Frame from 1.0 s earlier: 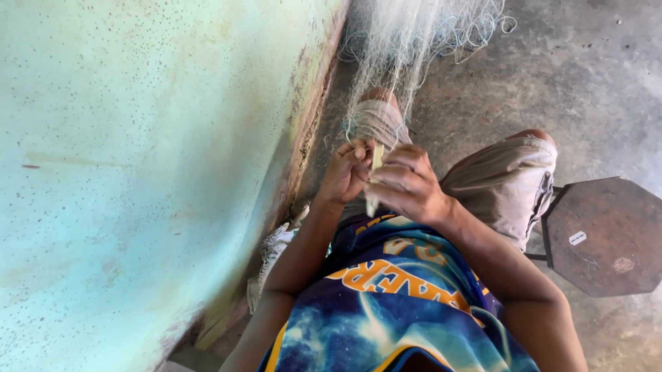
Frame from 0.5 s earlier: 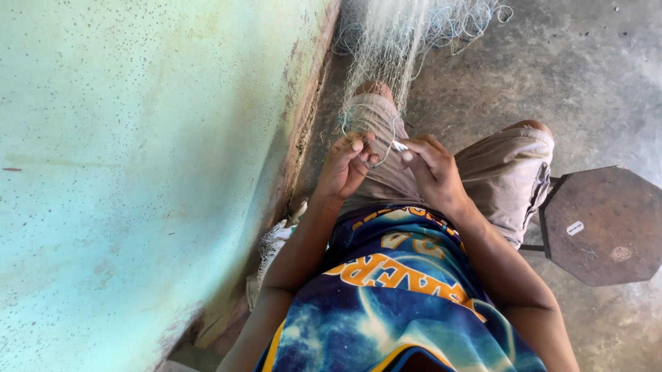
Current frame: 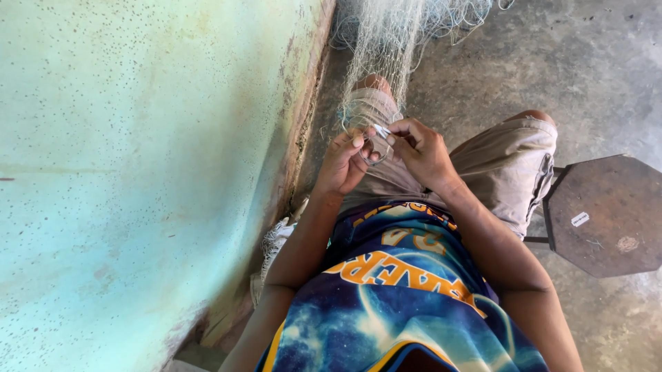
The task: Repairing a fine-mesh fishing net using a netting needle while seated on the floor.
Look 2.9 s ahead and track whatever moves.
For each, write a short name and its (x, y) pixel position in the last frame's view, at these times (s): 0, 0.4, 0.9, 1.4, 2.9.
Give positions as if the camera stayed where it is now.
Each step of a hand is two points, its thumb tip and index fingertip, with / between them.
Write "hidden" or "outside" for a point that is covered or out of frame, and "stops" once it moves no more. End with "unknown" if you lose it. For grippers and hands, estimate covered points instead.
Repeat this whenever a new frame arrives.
white netting needle: (384, 132) (382, 141) (382, 137) (376, 139) (397, 138)
right hand: (389, 139)/(389, 133) (387, 141)/(384, 137) (386, 137)/(384, 132) (379, 139)/(382, 131) (378, 137)/(373, 127)

